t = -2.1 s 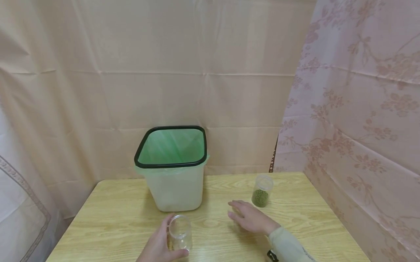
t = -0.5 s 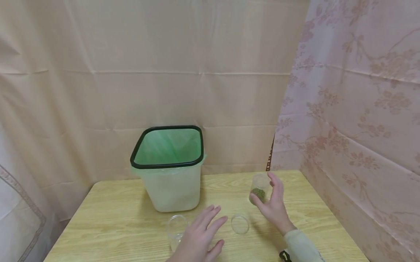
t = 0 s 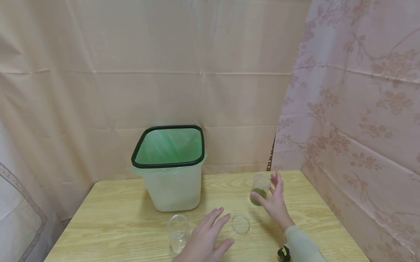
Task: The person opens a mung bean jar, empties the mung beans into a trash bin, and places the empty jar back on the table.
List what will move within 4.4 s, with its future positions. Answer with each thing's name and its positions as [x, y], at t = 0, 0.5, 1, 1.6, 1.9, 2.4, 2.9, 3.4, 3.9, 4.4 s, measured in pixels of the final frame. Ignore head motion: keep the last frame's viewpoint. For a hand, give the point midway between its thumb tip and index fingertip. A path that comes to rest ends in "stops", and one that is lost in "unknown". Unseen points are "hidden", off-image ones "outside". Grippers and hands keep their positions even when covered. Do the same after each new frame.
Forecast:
clear jar of mung beans: [260, 190] [260, 191] [259, 191] [260, 190] [260, 190] [260, 192] [259, 193] [256, 197] [252, 201] [245, 206]
translucent round jar lid: [262, 179] [262, 180] [262, 180] [262, 180] [262, 180] [263, 182] [262, 184] [259, 187] [253, 191] [244, 198]
left hand: [233, 227] [232, 224] [229, 220] [228, 220] [227, 217] [231, 215] [233, 213] stops
right hand: [266, 182] [263, 185] [260, 186] [259, 187] [259, 189] [259, 191] [258, 191] [255, 195] [250, 199] [243, 205]

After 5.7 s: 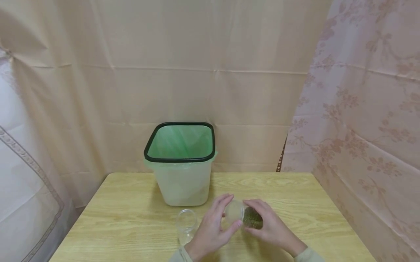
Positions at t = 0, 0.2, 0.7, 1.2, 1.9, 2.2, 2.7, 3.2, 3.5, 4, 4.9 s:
clear jar of mung beans: [246, 215] [246, 217] [245, 220] [242, 224] [243, 225] [242, 225] [240, 229] stops
translucent round jar lid: [234, 212] [234, 215] [233, 220] [229, 224] [230, 224] [230, 226] [229, 231] [228, 231] [228, 234] stops
left hand: [238, 208] [240, 212] [240, 218] [239, 222] [237, 222] [239, 225] [238, 231] stops
right hand: [245, 215] [245, 218] [243, 221] [242, 224] [240, 225] [240, 226] [239, 227] [238, 227] [237, 229] [239, 229] [241, 229]

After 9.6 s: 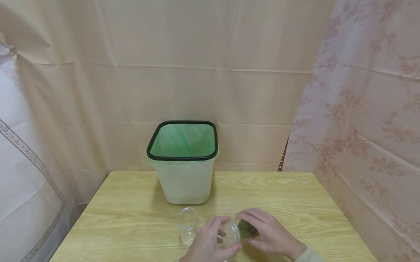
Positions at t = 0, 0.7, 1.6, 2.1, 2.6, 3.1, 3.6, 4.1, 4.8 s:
clear jar of mung beans: [241, 231] [241, 223] [241, 222] [241, 222] [241, 221] [241, 220] stops
translucent round jar lid: [229, 234] [229, 227] [228, 226] [227, 226] [226, 225] [226, 223] [225, 223] [225, 224] [224, 226]
left hand: [236, 232] [236, 224] [235, 227] [234, 225] stops
right hand: [241, 228] [242, 220] [240, 221] [240, 220] stops

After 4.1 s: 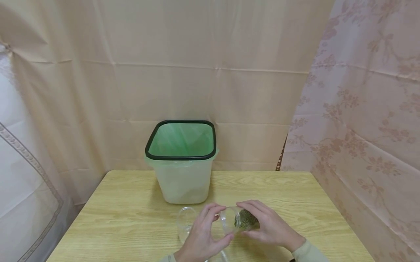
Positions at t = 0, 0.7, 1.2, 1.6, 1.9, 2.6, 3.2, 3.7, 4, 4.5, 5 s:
translucent round jar lid: [224, 223] [222, 225] [223, 225] [224, 226] [225, 229] [226, 245] [224, 245] [224, 245] [223, 246] stops
left hand: [230, 221] [230, 223] [229, 222] [227, 224] [229, 228] [232, 243] [230, 245] [228, 245] [227, 246] [224, 248] [223, 247]

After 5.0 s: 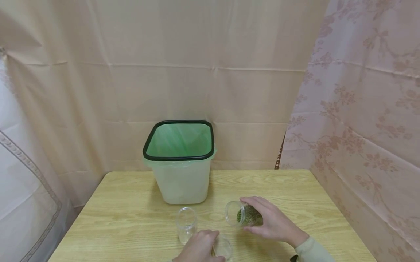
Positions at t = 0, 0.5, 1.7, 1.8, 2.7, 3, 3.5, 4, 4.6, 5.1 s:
clear jar of mung beans: [244, 214] [244, 214] [244, 214] [244, 214] [243, 204] [241, 200] [240, 194] [237, 190] [228, 175] [228, 167]
translucent round jar lid: [222, 248] [223, 250] [238, 242] stops
left hand: [223, 246] [222, 253] [222, 252] [224, 251] [220, 227] [216, 218] [205, 203] [198, 192] [193, 170] [186, 160]
right hand: [242, 215] [243, 215] [242, 215] [242, 214] [242, 205] [241, 200] [239, 195] [236, 190] [228, 175] [227, 168]

